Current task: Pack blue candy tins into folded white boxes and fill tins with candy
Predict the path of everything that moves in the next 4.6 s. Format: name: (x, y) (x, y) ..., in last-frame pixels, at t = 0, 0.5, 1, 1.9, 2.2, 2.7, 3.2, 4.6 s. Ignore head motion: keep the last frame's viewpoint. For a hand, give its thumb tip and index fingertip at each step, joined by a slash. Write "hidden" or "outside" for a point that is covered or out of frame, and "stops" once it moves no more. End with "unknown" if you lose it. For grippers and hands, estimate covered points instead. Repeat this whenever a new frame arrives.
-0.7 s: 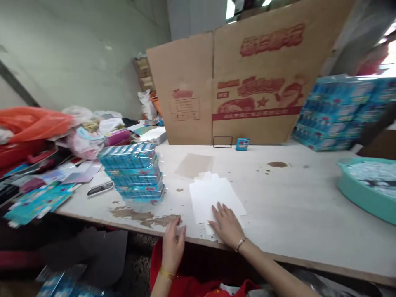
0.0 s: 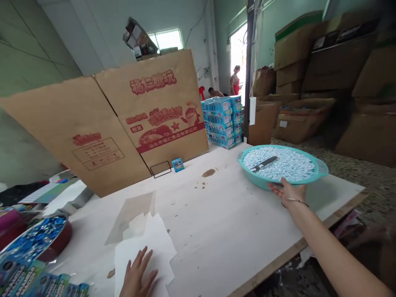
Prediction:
white and blue folding box: (144, 256) (152, 215) (152, 215) (173, 273) (178, 288) outside (185, 280) (182, 267)
teal basin of candy: (280, 167) (263, 172) (249, 192) stops
left hand: (152, 268)/(154, 251) (182, 179)/(181, 175) (141, 206)/(138, 202) outside outside outside outside outside/(171, 293)
right hand: (278, 177)/(292, 178) (269, 183)/(283, 184) unknown

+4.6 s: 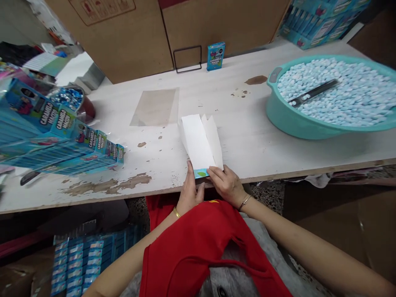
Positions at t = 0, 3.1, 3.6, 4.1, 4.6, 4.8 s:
white and blue folding box: (201, 147) hidden hidden (202, 144) (209, 155) (209, 157)

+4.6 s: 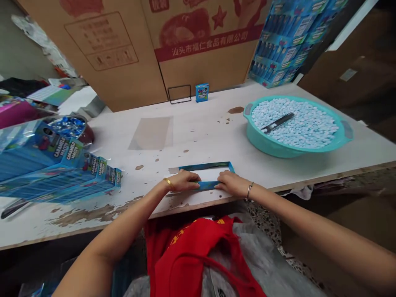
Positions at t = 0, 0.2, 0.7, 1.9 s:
white and blue folding box: (204, 176) (205, 177) (201, 185) (203, 166)
left hand: (199, 186)/(199, 186) (198, 186)/(199, 185) (184, 176)/(199, 174) (204, 188)/(202, 186)
right hand: (216, 186)/(221, 187) (214, 187)/(221, 188) (209, 201)/(202, 184) (218, 196)/(209, 187)

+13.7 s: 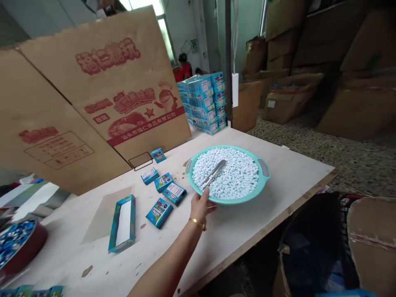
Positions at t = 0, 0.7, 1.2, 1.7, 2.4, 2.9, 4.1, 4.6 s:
teal basin of candy: (226, 174) (193, 238) (167, 257) stops
metal scoop: (213, 174) (213, 174) (170, 230) (169, 202) (155, 251) (172, 246) (172, 226) (137, 235)
blue candy tin: hidden hidden (237, 287) (201, 266) (173, 236) (162, 233) (151, 237) (167, 226)
left hand: (209, 187)/(209, 193) (149, 251)/(144, 252) (141, 254)/(152, 237) (150, 229)/(158, 223) (139, 258)/(139, 260) (152, 253)/(158, 250) (117, 239)/(113, 241) (115, 241)/(115, 243)

